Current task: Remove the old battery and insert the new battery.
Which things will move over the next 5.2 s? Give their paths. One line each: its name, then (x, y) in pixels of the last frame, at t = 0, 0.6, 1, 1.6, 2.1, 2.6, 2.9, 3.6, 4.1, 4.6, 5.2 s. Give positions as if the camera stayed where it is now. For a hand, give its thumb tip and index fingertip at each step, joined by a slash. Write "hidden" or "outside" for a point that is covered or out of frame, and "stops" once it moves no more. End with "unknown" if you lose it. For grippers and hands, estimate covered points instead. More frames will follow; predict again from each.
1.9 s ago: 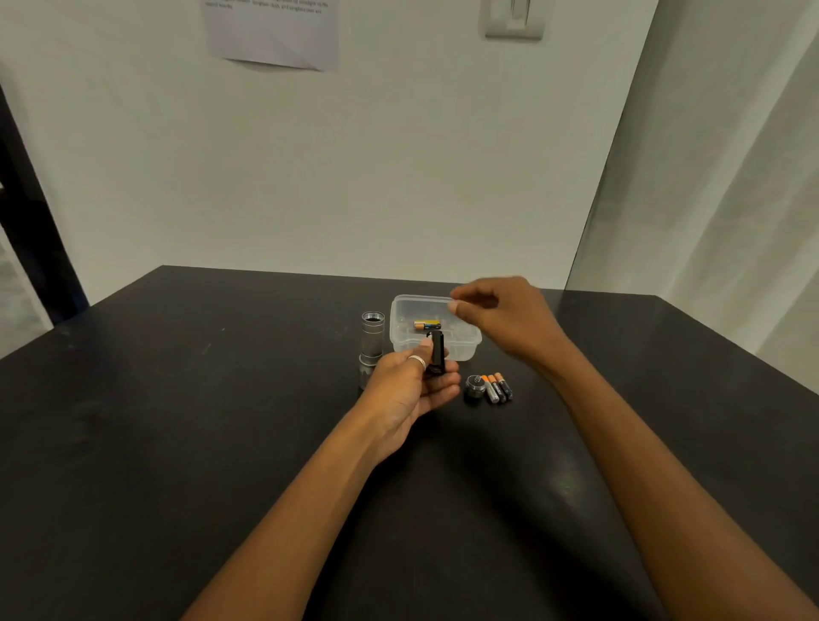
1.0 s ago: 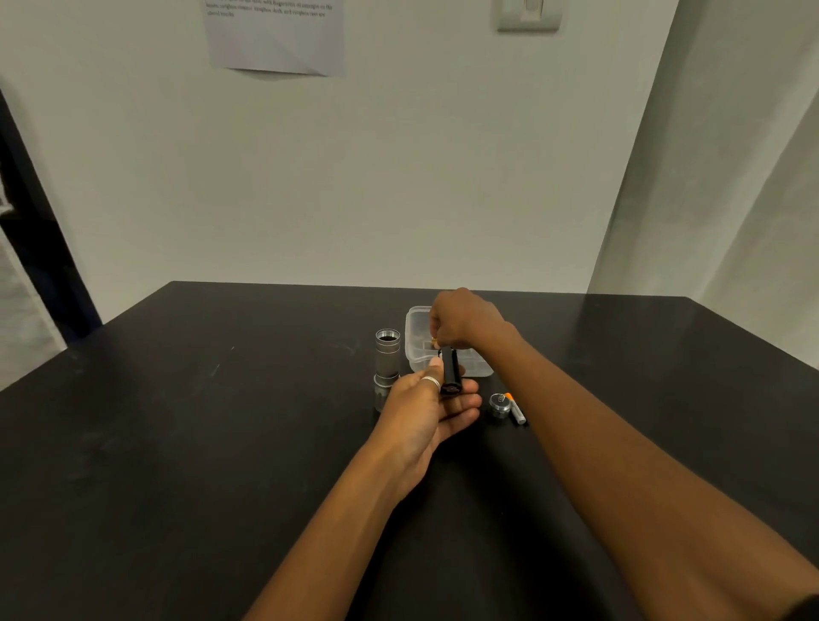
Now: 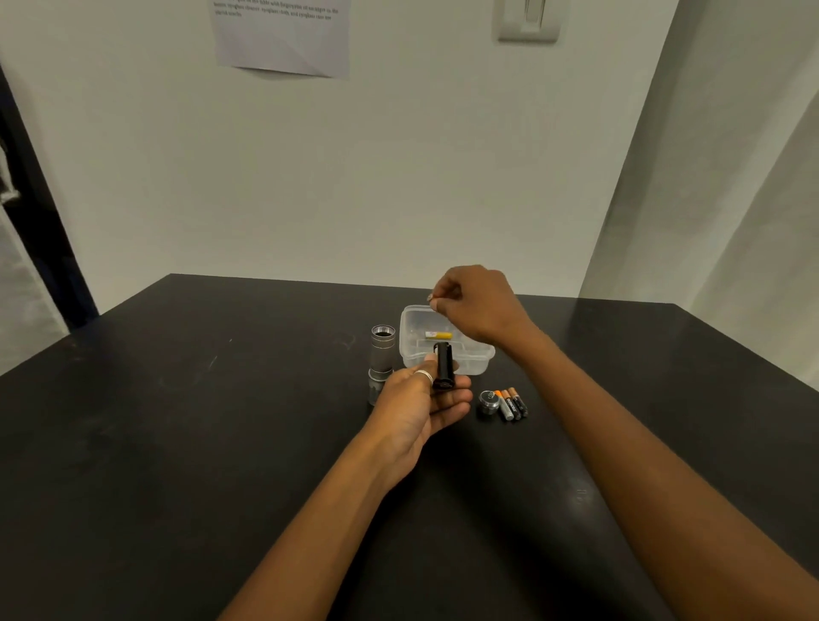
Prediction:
black AAA battery: (435, 297) (460, 347) (453, 361) (452, 361) (458, 361) (458, 360) (457, 361) (462, 363) (449, 365) stops
yellow and white AAA battery: (438, 335) (438, 335) (438, 335) (438, 335) (438, 335) (438, 335) (438, 335) (438, 335) (438, 335) (433, 336) (469, 331)
left hand: (433, 355)/(461, 366) (438, 358)/(461, 356) (439, 348)/(464, 354) (445, 352)/(465, 354) (461, 356)/(470, 353) (461, 365)/(475, 359) (452, 360)/(469, 358) (445, 359)/(467, 356) (437, 364)/(457, 361) stops
right hand: (436, 299)/(435, 300) (475, 333)/(476, 322) (462, 345)/(466, 340) (453, 370)/(461, 334) (454, 375)/(461, 331) (457, 384)/(458, 340) (452, 388)/(458, 332) (452, 390)/(466, 321) (459, 322)/(440, 321) (441, 330)/(434, 324) (478, 333)/(461, 317)

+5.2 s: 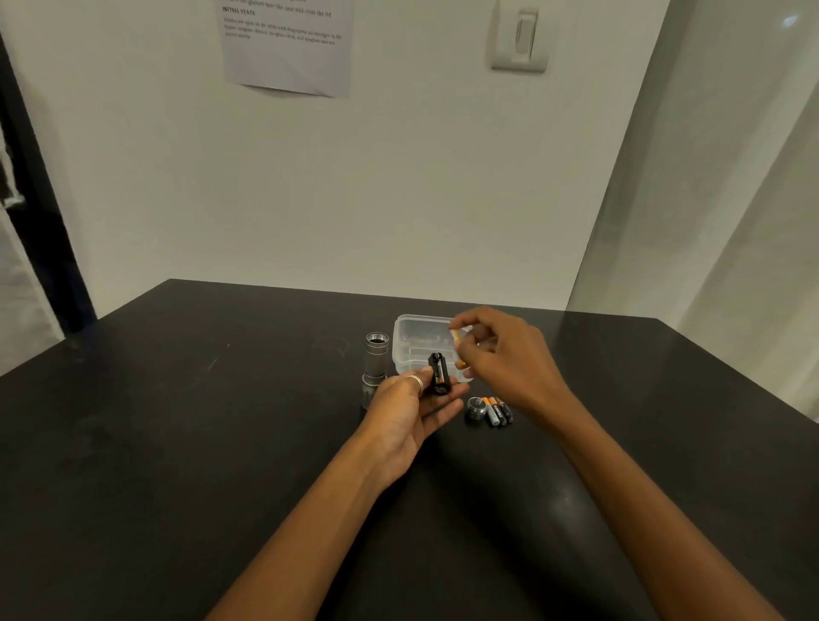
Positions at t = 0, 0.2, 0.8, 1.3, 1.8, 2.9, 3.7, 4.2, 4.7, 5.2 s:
black battery holder: (439, 374) (439, 373) (440, 373) (441, 373) (447, 375) (443, 373) (446, 373) (446, 373) (454, 367) (458, 364)
yellow and white AAA battery: (458, 339) (464, 351) (463, 363) (457, 366) (454, 378) (446, 367) (448, 369) (448, 368) (463, 371) (460, 370)
left hand: (431, 372)/(452, 369) (431, 371)/(453, 367) (432, 374)/(447, 357) (434, 373)/(448, 357) (443, 371)/(448, 354) (446, 365)/(458, 360) (454, 366)/(467, 360) (452, 366)/(469, 358) (463, 367)/(442, 345) (455, 370)/(453, 357)
right hand: (466, 341)/(451, 326) (470, 356)/(462, 334) (467, 359)/(457, 348) (461, 358)/(466, 330) (453, 368)/(451, 341) (438, 398)/(439, 354) (447, 397)/(444, 372) (442, 396)/(445, 350) (464, 370)/(458, 345) (470, 368)/(467, 347)

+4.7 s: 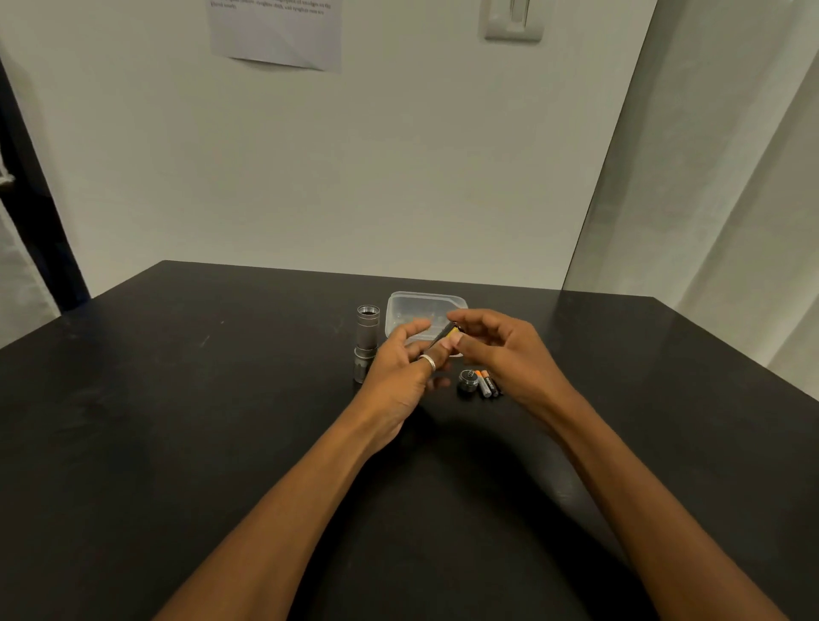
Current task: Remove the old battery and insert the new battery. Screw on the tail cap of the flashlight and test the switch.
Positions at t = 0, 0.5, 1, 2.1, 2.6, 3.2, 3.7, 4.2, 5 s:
black battery holder: (445, 338) (449, 335) (452, 336) (480, 316) (462, 321) (445, 333) hidden hidden hidden
yellow and white AAA battery: (452, 338) (449, 336) (455, 337) hidden (463, 318) hidden hidden hidden hidden
silver flashlight body: (366, 343) (366, 343) (366, 343) (368, 334) (411, 340) (415, 347) (408, 343) (410, 344) (412, 352)
silver flashlight tail cap: (468, 382) (468, 382) (468, 382) (468, 382) (468, 382) (468, 382) (468, 381) (467, 338) (456, 341)
left hand: (454, 337)/(434, 318) (446, 341)/(444, 328) (450, 341)/(446, 324) (385, 338)/(356, 328) (419, 348)/(413, 313) (424, 359)/(419, 327) (420, 353)/(409, 335) (423, 354)/(413, 337) (418, 361)/(416, 334)
right hand: (456, 341)/(449, 317) (461, 339)/(459, 319) (463, 338)/(459, 320) (489, 319)/(472, 305) (483, 319)/(473, 306) (445, 333)/(444, 317) (463, 377)/(462, 351) (464, 342)/(466, 328) (453, 350)/(453, 331)

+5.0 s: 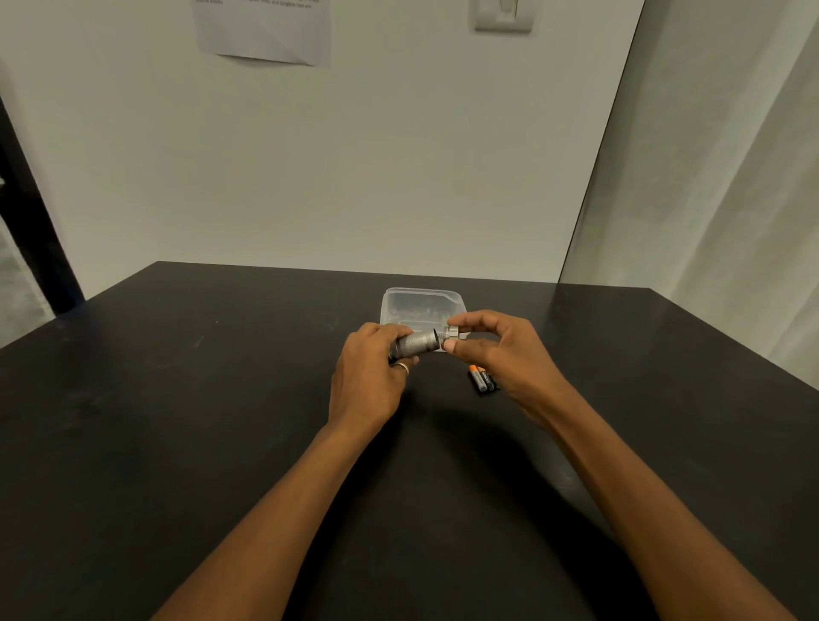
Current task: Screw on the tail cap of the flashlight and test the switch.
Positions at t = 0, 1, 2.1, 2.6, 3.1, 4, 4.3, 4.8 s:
right hand: (448, 344)/(448, 326) (446, 335)/(449, 335) (456, 321)/(457, 346) (455, 323)/(455, 360) (454, 329)/(452, 345) (447, 337)/(447, 329) (448, 328)/(454, 357) (445, 332)/(448, 344)

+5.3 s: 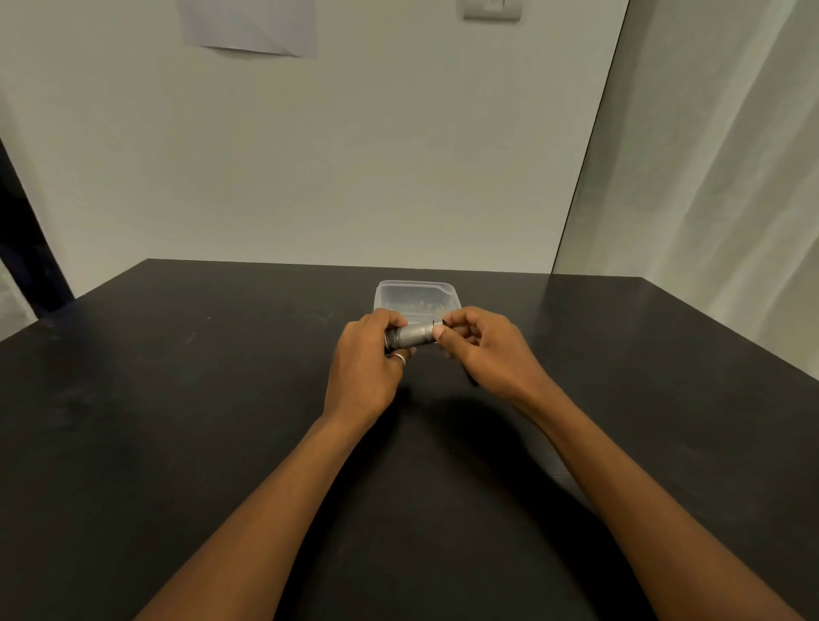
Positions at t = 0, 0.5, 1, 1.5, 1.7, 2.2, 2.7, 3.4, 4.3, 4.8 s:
silver flashlight body: (403, 338) (404, 339) (405, 342) (405, 341) (405, 339) hidden hidden (415, 314) (438, 321) (440, 322)
silver flashlight tail cap: (440, 330) (441, 334) (442, 338) (445, 336) (443, 336) hidden hidden (460, 316) (480, 312) (482, 314)
left hand: (408, 349)/(405, 327) (409, 350)/(406, 326) (410, 352)/(409, 330) (408, 354)/(410, 333) (406, 355)/(410, 334) (409, 352)/(409, 330) (410, 353)/(411, 334) (418, 322)/(382, 305) (431, 337)/(408, 314) (434, 339)/(411, 316)
right hand: (436, 327)/(437, 329) (439, 323)/(440, 337) (438, 332)/(437, 336) (440, 331)/(442, 326) (439, 340)/(439, 329) (441, 319)/(445, 337) (439, 333)/(440, 339) (455, 314)/(447, 312) (458, 303)/(471, 306) (462, 307)/(478, 309)

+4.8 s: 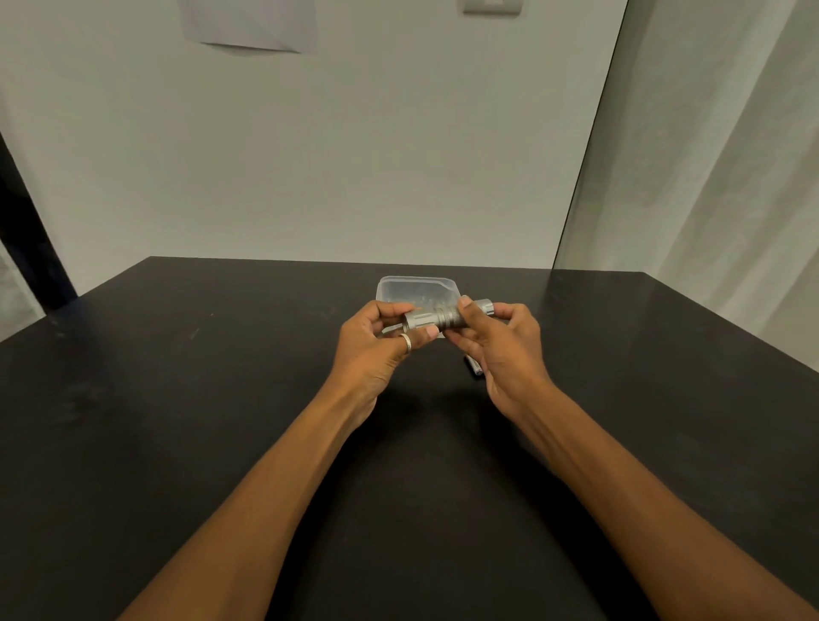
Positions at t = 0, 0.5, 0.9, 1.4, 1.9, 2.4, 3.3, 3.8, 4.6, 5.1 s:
silver flashlight body: (442, 316) (464, 301) (463, 304) (484, 289) (477, 295) (469, 299) (411, 316) (389, 321) (386, 317) (402, 303)
silver flashlight tail cap: (484, 307) (506, 291) (504, 288) (528, 276) (520, 279) (512, 282) (427, 336) (393, 342) (393, 336) (441, 292)
left hand: (435, 333)/(413, 310) (286, 272)/(362, 283) (293, 266)/(374, 282) (293, 265)/(374, 280) (292, 266)/(370, 282) (293, 267)/(366, 279) (398, 291)/(410, 312) (388, 290)/(402, 308) (382, 290)/(393, 303) (380, 286)/(390, 306)
right hand: (463, 301)/(479, 303) (485, 284)/(504, 286) (484, 285)/(503, 284) (506, 273)/(529, 275) (498, 274)/(518, 277) (492, 280)/(510, 280) (395, 339)/(430, 317) (373, 356)/(390, 323) (395, 337)/(387, 314) (428, 296)/(435, 282)

